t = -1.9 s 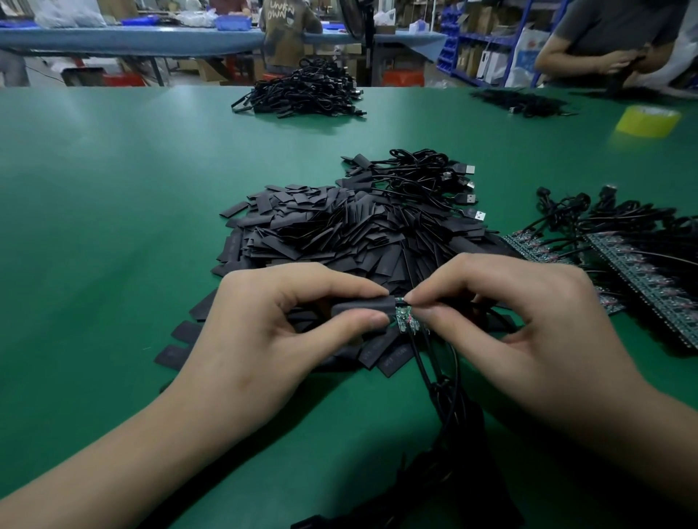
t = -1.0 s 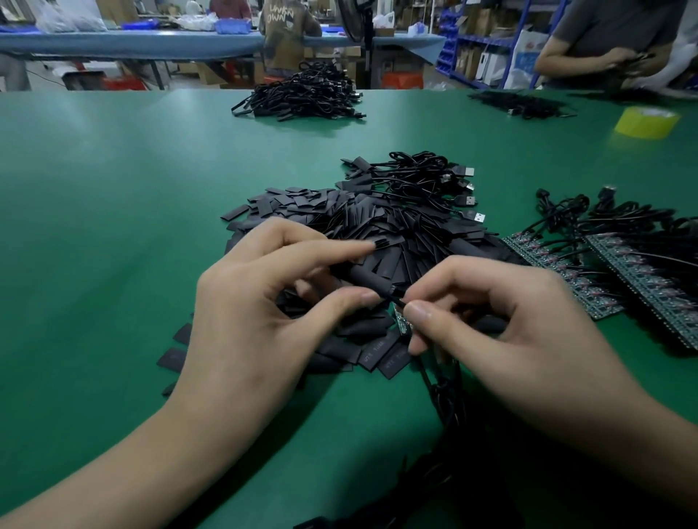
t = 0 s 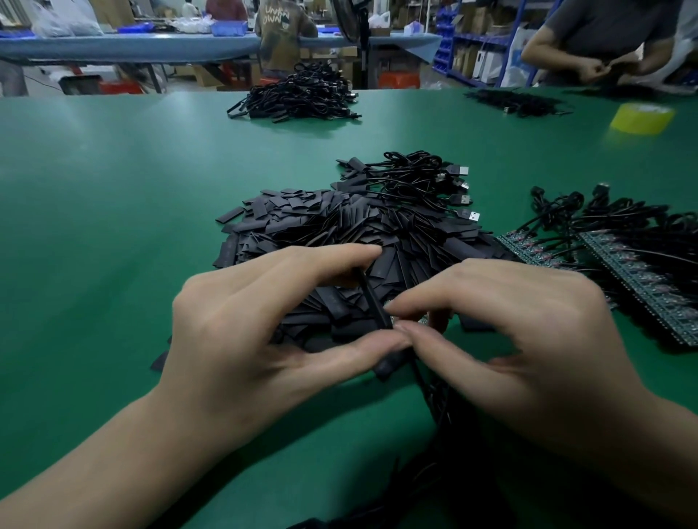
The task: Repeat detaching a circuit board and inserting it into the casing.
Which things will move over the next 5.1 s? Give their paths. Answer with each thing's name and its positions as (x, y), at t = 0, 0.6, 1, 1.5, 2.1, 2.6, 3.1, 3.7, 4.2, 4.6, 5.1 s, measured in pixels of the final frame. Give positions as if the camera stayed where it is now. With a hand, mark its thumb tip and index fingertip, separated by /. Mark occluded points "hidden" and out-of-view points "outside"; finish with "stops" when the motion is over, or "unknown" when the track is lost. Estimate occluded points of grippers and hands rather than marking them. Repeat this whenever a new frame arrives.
small circuit board with black USB cable: (345, 272) (325, 260) (394, 147) (350, 156) (362, 143) stops
flat black sleeve casing: (343, 268) (321, 256) (391, 146) (349, 158) (360, 142) stops
small circuit board with black USB cable: (391, 313) (391, 313) (391, 313) (391, 313) (407, 318) (354, 279) (368, 293) (376, 297) (365, 294) (361, 287) (408, 255)
small circuit board with black USB cable: (410, 316) (410, 316) (410, 316) (410, 316) (422, 322) (376, 282) (384, 300) (619, 148) (449, 287) hidden hidden
small circuit board with black USB cable: hidden hidden (424, 315) (424, 315) (434, 325) (393, 276) (399, 289) (626, 145) (458, 285) hidden hidden

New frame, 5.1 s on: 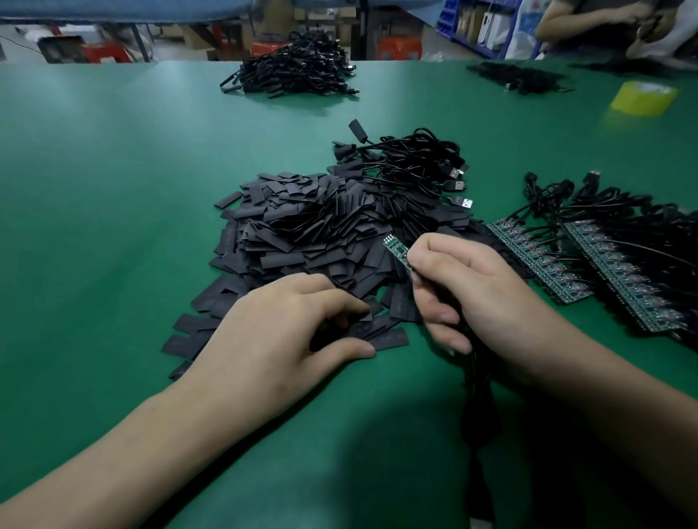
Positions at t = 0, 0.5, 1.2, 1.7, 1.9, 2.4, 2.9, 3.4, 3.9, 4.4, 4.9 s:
small circuit board with black USB cable: (398, 251) (391, 267) (384, 269) (381, 285) (378, 294) (379, 301) (371, 309) (365, 300) (360, 283) (355, 270) (360, 274)
flat black sleeve casing: hidden (357, 309) (347, 287) (343, 286) (341, 290) (347, 300) (354, 310) (350, 298) (351, 281) (353, 267) (358, 271)
left hand: (387, 345)/(375, 307) (356, 301)/(357, 311) (348, 295)/(346, 273) (346, 290)/(347, 274) (346, 296)/(349, 280) (358, 308)/(355, 286) (365, 318)/(369, 294) (359, 304)/(368, 282) (353, 288)/(358, 262) (372, 293)/(347, 229) (370, 294)/(347, 239)
right hand: (408, 254)/(425, 288) (376, 303)/(386, 306) (395, 265)/(402, 311) (393, 283)/(412, 317) (392, 293)/(408, 324) (385, 298)/(406, 328) (376, 308)/(379, 320) (386, 295)/(387, 300) (388, 290)/(387, 295) (381, 298)/(379, 295) (383, 290)/(377, 286)

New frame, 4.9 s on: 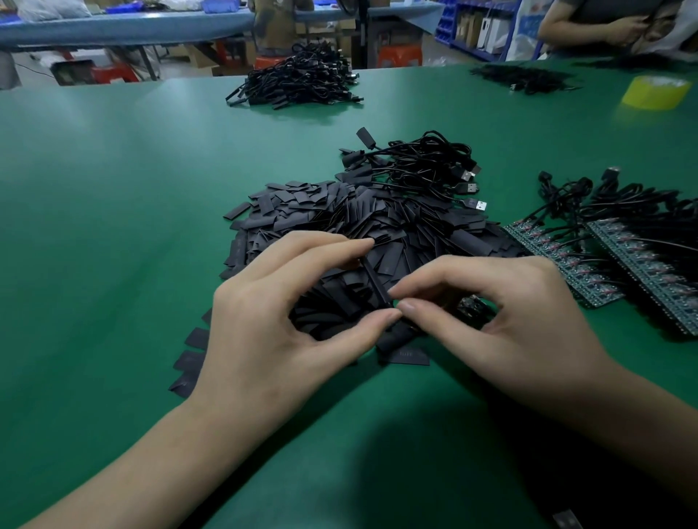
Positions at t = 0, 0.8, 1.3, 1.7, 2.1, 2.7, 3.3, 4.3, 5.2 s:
small circuit board with black USB cable: (377, 284) (385, 287) (380, 284) (338, 238) (372, 117) hidden hidden hidden hidden
flat black sleeve casing: (375, 280) (383, 283) (377, 281) (334, 237) (370, 118) hidden hidden hidden hidden
small circuit board with black USB cable: hidden hidden hidden hidden (453, 307) (453, 307) (372, 287) (373, 294) (510, 145)
small circuit board with black USB cable: hidden hidden hidden hidden (461, 302) (461, 302) (387, 279) (458, 306) (475, 324)
left hand: (390, 304)/(363, 247) (394, 306)/(372, 254) (390, 303)/(369, 250) (355, 265)/(320, 205) (375, 296)/(365, 252) (385, 307)/(383, 278) (385, 299)/(376, 317) (371, 300)/(374, 309) (370, 330)/(357, 329)
right hand: (403, 299)/(396, 295) (411, 295)/(404, 286) (413, 301)/(404, 302) (394, 298)/(405, 312) (418, 106)/(424, 109) (438, 293)/(468, 290) (388, 298)/(394, 304) (460, 317)/(458, 317) (516, 181)/(496, 216)

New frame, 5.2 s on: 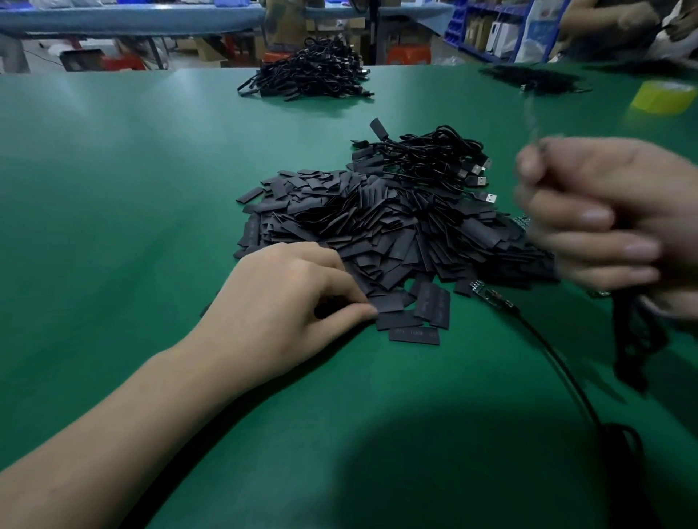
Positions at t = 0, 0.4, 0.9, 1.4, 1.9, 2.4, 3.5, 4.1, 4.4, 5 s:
small circuit board with black USB cable: (532, 122) (396, 263) (414, 262) (409, 291) (411, 305) (402, 294) (385, 264) (395, 262) (393, 261) (425, 116)
flat black sleeve casing: hidden (374, 303) (364, 267) (373, 288) (382, 304) (379, 293) (378, 260) (393, 258) (391, 258) (421, 114)
left hand: (383, 307)/(370, 308) (390, 274)/(392, 288) (383, 278)/(380, 257) (392, 302)/(392, 272) (402, 316)/(402, 287) (400, 310)/(402, 282) (390, 276)/(380, 227) (409, 282)/(393, 222) (405, 278)/(390, 224) (379, 254)/(362, 216)
right hand: (537, 156)/(516, 192) (393, 286)/(398, 301) (423, 259)/(433, 300) (416, 286)/(437, 323) (415, 299)/(436, 335) (415, 292)/(422, 294) (411, 286)/(415, 293) (415, 283)/(414, 285) (414, 289)/(410, 297) (495, 178)/(460, 197)

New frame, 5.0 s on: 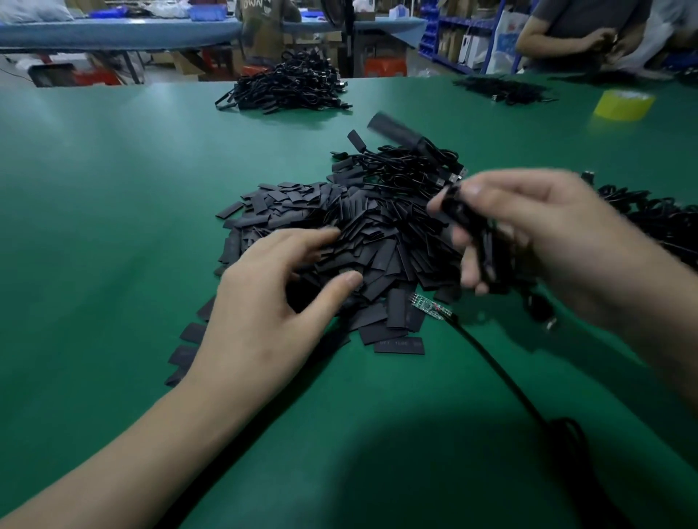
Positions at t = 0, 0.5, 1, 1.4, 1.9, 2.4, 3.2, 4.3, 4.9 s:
small circuit board with black USB cable: (398, 132) (358, 125) hidden hidden hidden hidden hidden hidden hidden
flat black sleeve casing: (394, 130) (356, 124) hidden hidden hidden hidden hidden hidden hidden
small circuit board with black USB cable: (431, 308) (431, 308) (426, 307) (414, 246) (400, 276) (393, 287) (388, 306) (378, 298) (376, 299)
left hand: (360, 267)/(342, 229) (393, 330)/(375, 299) (370, 316)/(370, 303) (346, 276)/(353, 281) (382, 304)/(377, 276) (364, 293)/(365, 272) (370, 315)/(368, 293) (370, 303)/(366, 285) (371, 306)/(374, 286)
right hand: (468, 190)/(436, 209) (393, 115)/(394, 105) (427, 318)/(440, 304) (411, 255)/(426, 264) (381, 277)/(393, 313) (399, 283)/(400, 295) (390, 302)/(395, 308) (399, 301)/(405, 305) (395, 301)/(402, 305)

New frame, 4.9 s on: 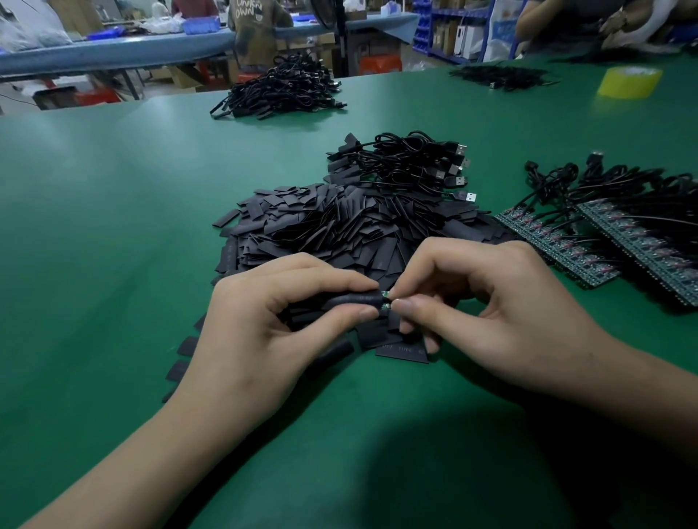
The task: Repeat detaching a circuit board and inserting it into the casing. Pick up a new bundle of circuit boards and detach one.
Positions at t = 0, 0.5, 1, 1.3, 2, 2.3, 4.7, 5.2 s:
small circuit board with black USB cable: (374, 301) (367, 281) (363, 268) (370, 271) (324, 244) (364, 126) hidden hidden
flat black sleeve casing: (354, 300) (354, 279) (360, 263) (368, 268) (320, 241) (360, 125) hidden hidden
long strip of circuit boards with bundled black cables: (639, 253) (639, 253) (639, 253) (639, 253) (639, 253) hidden outside hidden
left hand: (371, 309)/(372, 287) (366, 288)/(361, 256) (380, 304)/(353, 219) (378, 306)/(362, 225) (334, 261)/(303, 200) (344, 267)/(308, 198) outside unknown
right hand: (396, 302)/(403, 305) (392, 287)/(395, 294) (393, 293)/(388, 298) (393, 291)/(388, 281) (381, 321)/(397, 333) (435, 178)/(425, 199) unknown

